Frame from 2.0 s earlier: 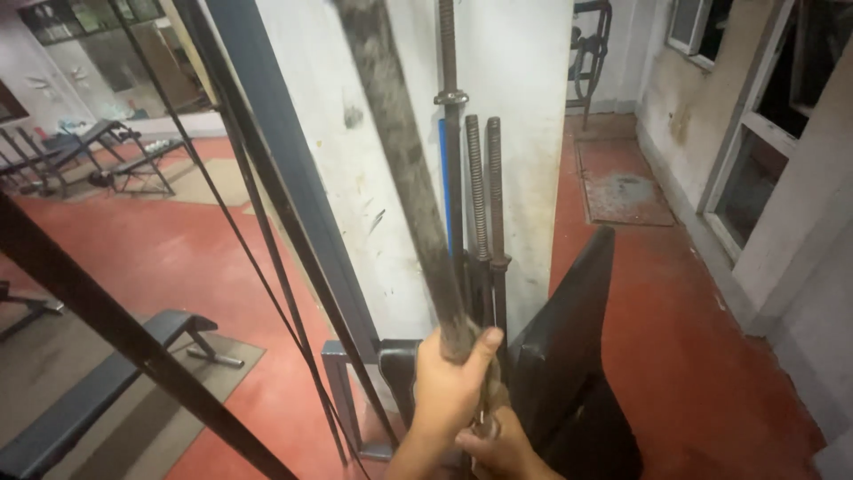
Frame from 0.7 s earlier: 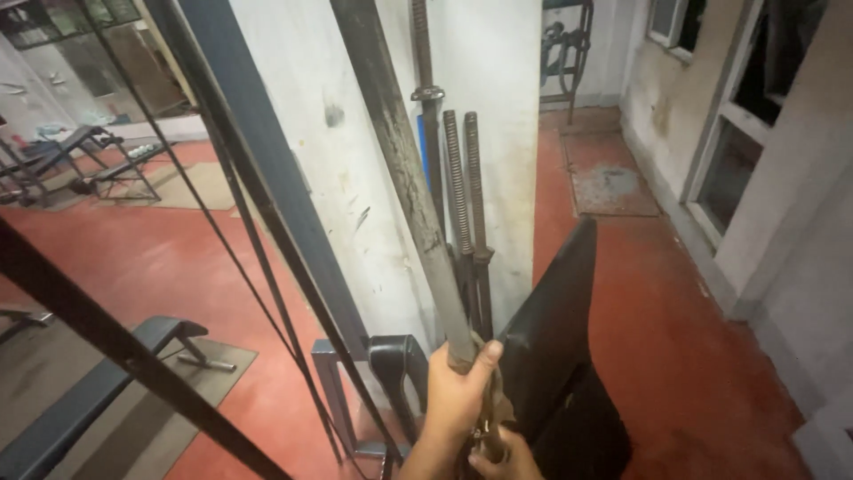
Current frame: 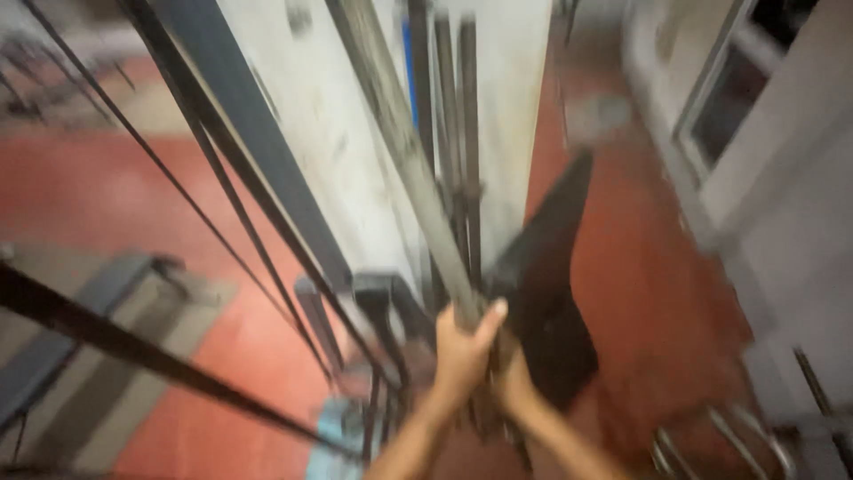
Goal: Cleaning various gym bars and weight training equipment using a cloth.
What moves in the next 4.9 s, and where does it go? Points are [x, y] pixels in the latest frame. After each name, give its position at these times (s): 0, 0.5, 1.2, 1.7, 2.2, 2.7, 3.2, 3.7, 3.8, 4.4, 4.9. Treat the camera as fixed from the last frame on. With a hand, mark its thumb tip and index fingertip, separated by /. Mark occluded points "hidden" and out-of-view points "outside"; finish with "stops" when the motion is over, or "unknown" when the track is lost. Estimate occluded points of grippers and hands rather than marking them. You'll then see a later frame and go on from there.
worn silver barbell bar: [462, 296] [466, 315] [508, 371] [528, 383] [593, 388] [599, 444] [587, 436] [618, 468] outside outside outside
dark brown cleaning cloth: [496, 340] [511, 358] [552, 409] [578, 430] outside outside outside outside outside outside outside
left hand: [500, 309]/[487, 322] [505, 309]/[495, 323] [562, 379]/[547, 385] [595, 406]/[578, 411] [714, 467]/[649, 470] outside outside/[642, 472] outside outside outside outside
right hand: [466, 361]/[471, 332] [502, 424]/[505, 410] [509, 419]/[519, 379] [522, 438]/[540, 402] [574, 444]/[575, 412] [678, 463]/[620, 444] outside/[581, 471] outside outside outside outside

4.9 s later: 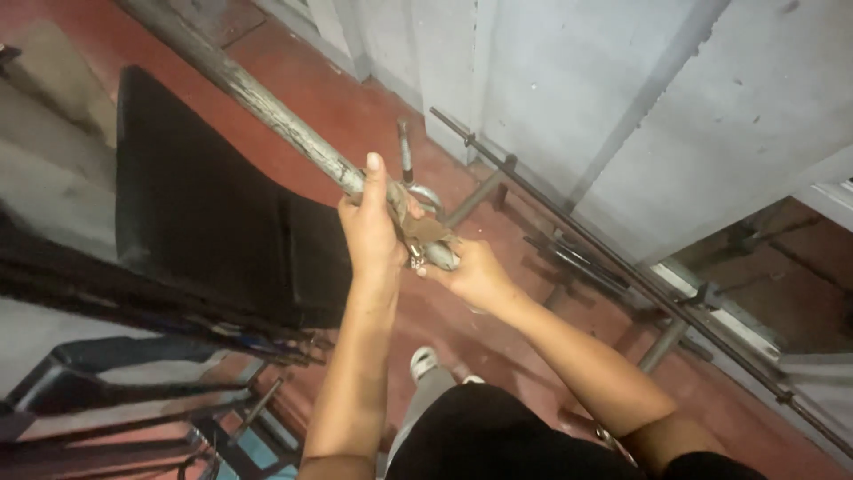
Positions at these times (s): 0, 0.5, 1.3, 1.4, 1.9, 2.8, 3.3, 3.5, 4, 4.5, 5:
worn silver barbell bar: [420, 237] [467, 175] [563, 183] [568, 194] [567, 244] [573, 243] [581, 231] stops
dark brown cleaning cloth: [420, 227] [459, 148] [552, 153] [566, 173] [557, 251] [569, 242] [570, 230] [557, 245] [567, 211] [575, 194] [500, 218]
beige cleaning cloth: hidden hidden hidden hidden hidden hidden hidden hidden [577, 242] [594, 205] [520, 222]
left hand: [370, 159]/[388, 199] [432, 85]/[440, 120] [547, 114]/[549, 132] [558, 136]/[564, 149] [555, 219]/[555, 225] [575, 211]/[573, 218] [574, 209]/[566, 212] [559, 226]/[551, 226] [569, 211]/[560, 195] [569, 201]/[570, 170] [486, 231]/[494, 195]
right hand: [419, 272]/[426, 245] [459, 197]/[469, 176] [560, 201]/[572, 201] [570, 213]/[577, 209] [585, 253]/[590, 249] [585, 256]/[593, 257] [593, 250]/[592, 251] [592, 253]/[590, 250] [582, 227]/[586, 217] [592, 211]/[600, 191] [526, 231]/[521, 206]

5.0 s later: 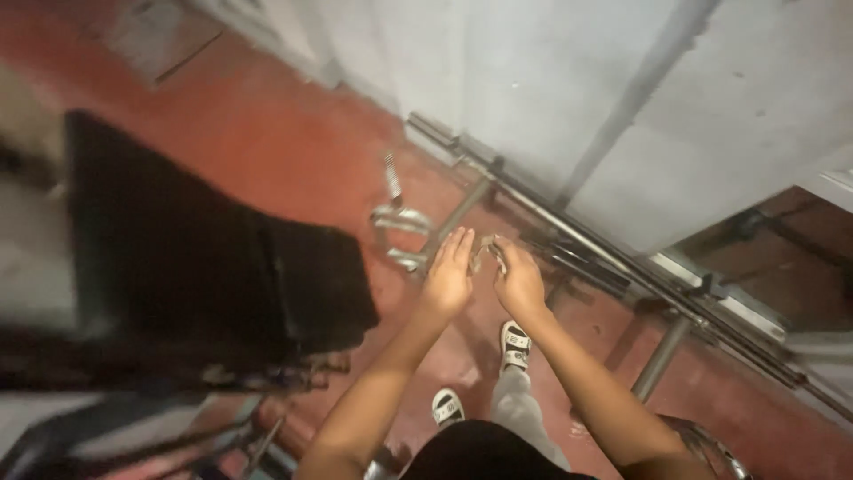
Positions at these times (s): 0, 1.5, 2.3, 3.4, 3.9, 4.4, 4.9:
dark brown cleaning cloth: [476, 253] [75, 422] outside outside outside outside outside
beige cleaning cloth: [497, 256] [111, 402] outside outside outside [74, 476] outside
left hand: [462, 268]/[467, 230] [84, 438]/[31, 427] outside outside outside outside outside
right hand: [504, 265]/[497, 239] [129, 400]/[80, 394] outside outside outside outside outside

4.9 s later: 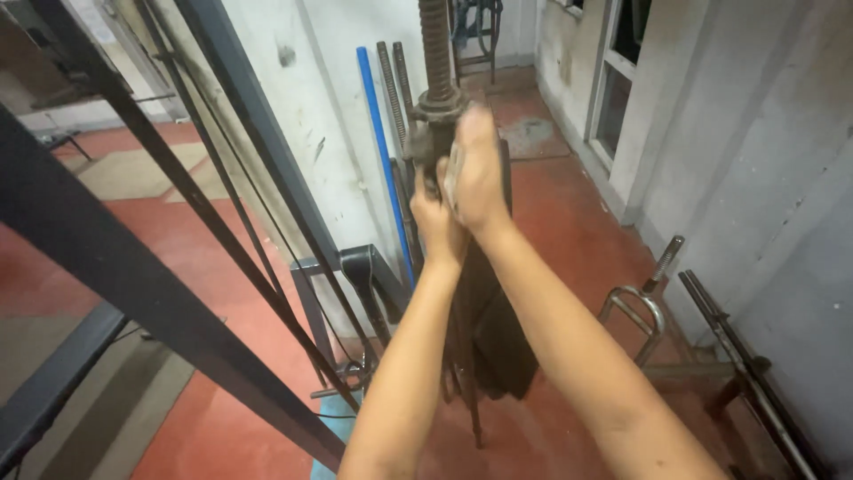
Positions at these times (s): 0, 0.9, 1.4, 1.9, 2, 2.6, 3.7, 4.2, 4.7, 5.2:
dark threaded barbell bar with collars: [456, 267] [466, 294] [473, 296] [462, 298] [455, 296] [460, 307] [449, 316] [455, 321] [449, 298] [451, 297]
dark brown cleaning cloth: [429, 180] [439, 215] hidden hidden hidden [453, 259] [456, 330] [460, 335] [459, 323] [457, 311]
beige cleaning cloth: [453, 173] [473, 216] [449, 212] [433, 240] [435, 256] [474, 294] [480, 354] [472, 363] [464, 293] [446, 329]
left hand: [448, 162]/[445, 160] [458, 196]/[458, 202] [483, 207]/[461, 186] [383, 235]/[413, 211] [370, 242]/[399, 219] [490, 245]/[460, 242] [473, 320]/[462, 317] [477, 327]/[467, 322] [472, 329]/[470, 319] [422, 326]/[426, 324]
right hand: [473, 121]/[458, 125] [482, 195]/[451, 150] [438, 156]/[441, 134] [429, 223]/[444, 201] [432, 248]/[442, 225] [434, 299]/[441, 277] [490, 342]/[478, 337] [464, 331]/[455, 332] [472, 296]/[468, 286] [450, 328]/[451, 311]

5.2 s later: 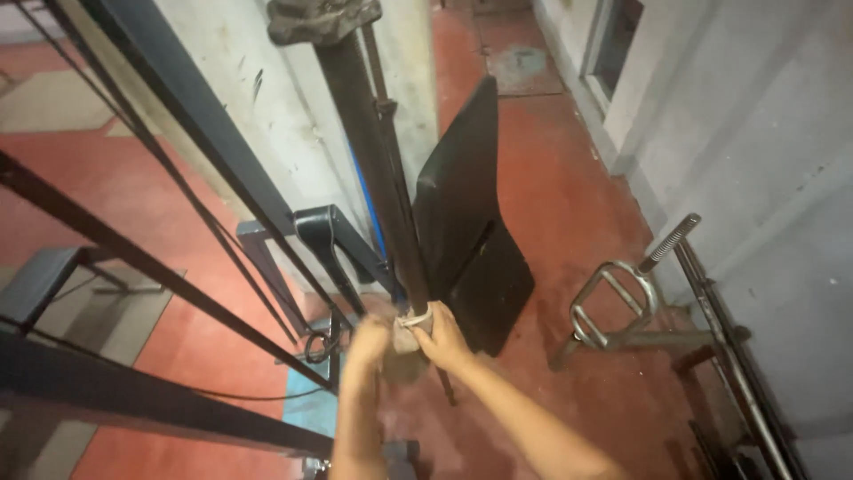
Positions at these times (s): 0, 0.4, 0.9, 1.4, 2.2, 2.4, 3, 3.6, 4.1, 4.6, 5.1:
dark threaded barbell bar with collars: [417, 293] [418, 289] [429, 299] [445, 311] [511, 303] [522, 308] [547, 316] [573, 342] [638, 377] [721, 380] [780, 370]
dark brown cleaning cloth: [425, 311] [424, 300] [438, 305] [450, 320] [519, 319] [533, 321] [558, 330] [580, 344] [642, 368] [721, 368] [778, 355]
beige cleaning cloth: [411, 331] [441, 294] [455, 325] hidden hidden hidden [542, 342] [575, 358] [640, 379] [729, 376] [789, 365]
left hand: [387, 315]/[391, 311] [432, 292]/[427, 285] [454, 302]/[446, 298] [465, 307]/[462, 317] [534, 300]/[522, 315] [544, 294]/[534, 309] [569, 292]/[561, 297] [588, 303]/[578, 315] [645, 329]/[638, 342] [722, 324]/[720, 342] [779, 320]/[797, 340]
right hand: [415, 329]/[418, 309] [416, 323]/[416, 304] [426, 333]/[429, 317] [448, 330]/[449, 327] [492, 337]/[505, 326] [507, 322]/[520, 312] [537, 331]/[543, 323] [571, 360]/[585, 359] [640, 399]/[661, 398] [731, 397]/[746, 398] [788, 388]/[798, 396]

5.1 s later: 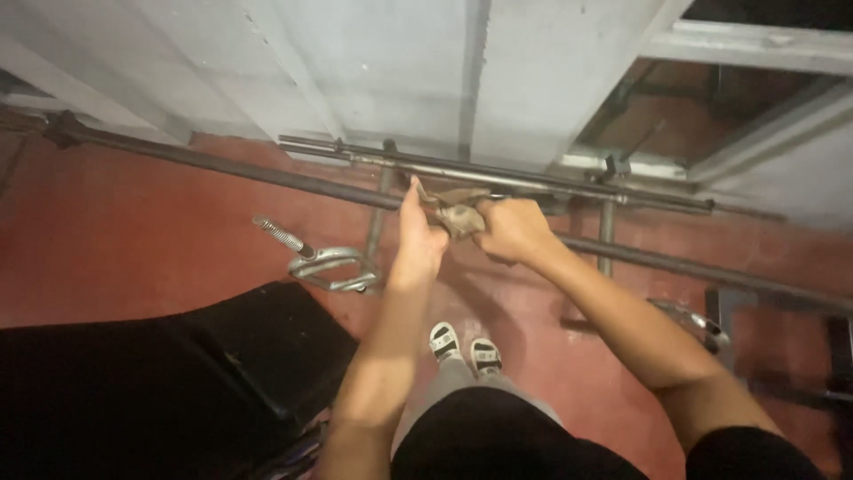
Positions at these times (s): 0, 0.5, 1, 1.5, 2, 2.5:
dark threaded barbell bar with collars: [460, 217] [476, 206] [504, 193] [510, 196] stops
dark brown cleaning cloth: [444, 199] [463, 195] [488, 184] [498, 186] [505, 172] hidden
beige cleaning cloth: [461, 220] [479, 207] [503, 193] [507, 201] [504, 199] [509, 204]
left hand: [414, 181]/[435, 177] [448, 181]/[466, 182] [477, 175]/[491, 173] [489, 179]/[501, 177] [500, 176]/[505, 171] [509, 179]/[506, 169]
right hand: [481, 237]/[487, 227] [494, 216]/[502, 205] [514, 201]/[519, 192] [517, 205]/[521, 197] [519, 201]/[519, 196] [524, 207]/[524, 201]

